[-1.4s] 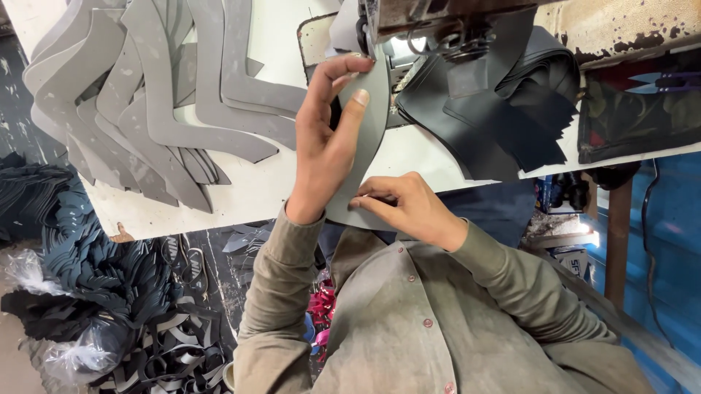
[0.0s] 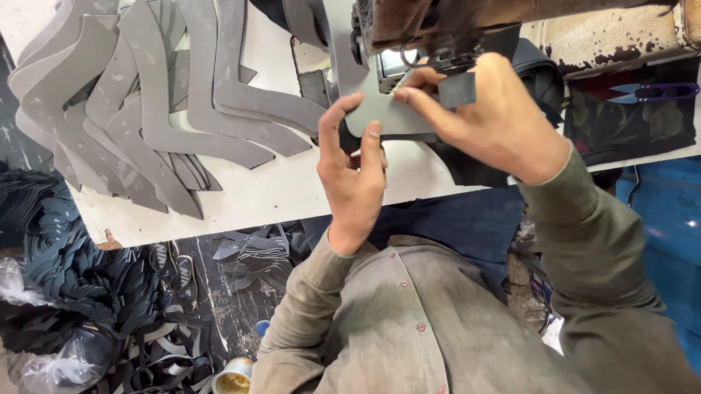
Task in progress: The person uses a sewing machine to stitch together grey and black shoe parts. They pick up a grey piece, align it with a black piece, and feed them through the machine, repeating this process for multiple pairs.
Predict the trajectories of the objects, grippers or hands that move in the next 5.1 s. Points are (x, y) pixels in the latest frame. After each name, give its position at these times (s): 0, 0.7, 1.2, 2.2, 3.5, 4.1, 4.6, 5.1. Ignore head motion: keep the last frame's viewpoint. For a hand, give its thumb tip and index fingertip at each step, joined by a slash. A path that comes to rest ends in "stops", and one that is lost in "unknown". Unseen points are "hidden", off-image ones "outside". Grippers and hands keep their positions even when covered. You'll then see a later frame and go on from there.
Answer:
grey and black layered shoe part: (367, 109) (389, 98) (368, 76) (334, 36) stops
grey curved shoe piece: (230, 90) (230, 90) (230, 90) (240, 91) (376, 180) (367, 194) stops
black curved shoe piece: (466, 159) (466, 159) (466, 159) (468, 119) (356, 147) (345, 152) (344, 215) (346, 200)
left hand: (377, 127)/(356, 98) (358, 77)/(347, 48) (358, 115)/(348, 83) (282, 58)/(252, 34) (376, 133)/(378, 98) (375, 131)/(365, 97) (360, 142)/(332, 101) (361, 209)/(367, 203)
right hand: (404, 100)/(407, 90) (389, 125)/(386, 123) (384, 133)/(375, 133) (492, 103)/(505, 101) (391, 221)/(381, 215) (374, 226)/(374, 225) (383, 241)/(387, 242) (381, 228)/(381, 224)

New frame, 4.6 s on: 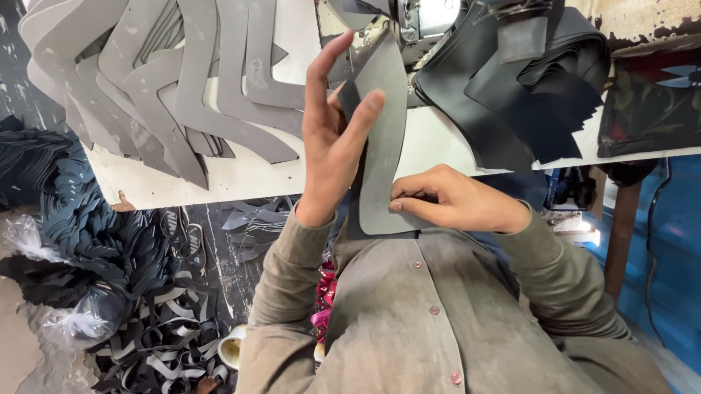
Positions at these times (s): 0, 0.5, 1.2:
black curved shoe piece: (356, 181) (358, 166) (370, 135)
left hand: (378, 100)/(349, 50) (373, 178)/(379, 172) (393, 108)/(396, 59)
right hand: (395, 213)/(399, 214) (394, 199)/(393, 194) (406, 202)/(397, 198)

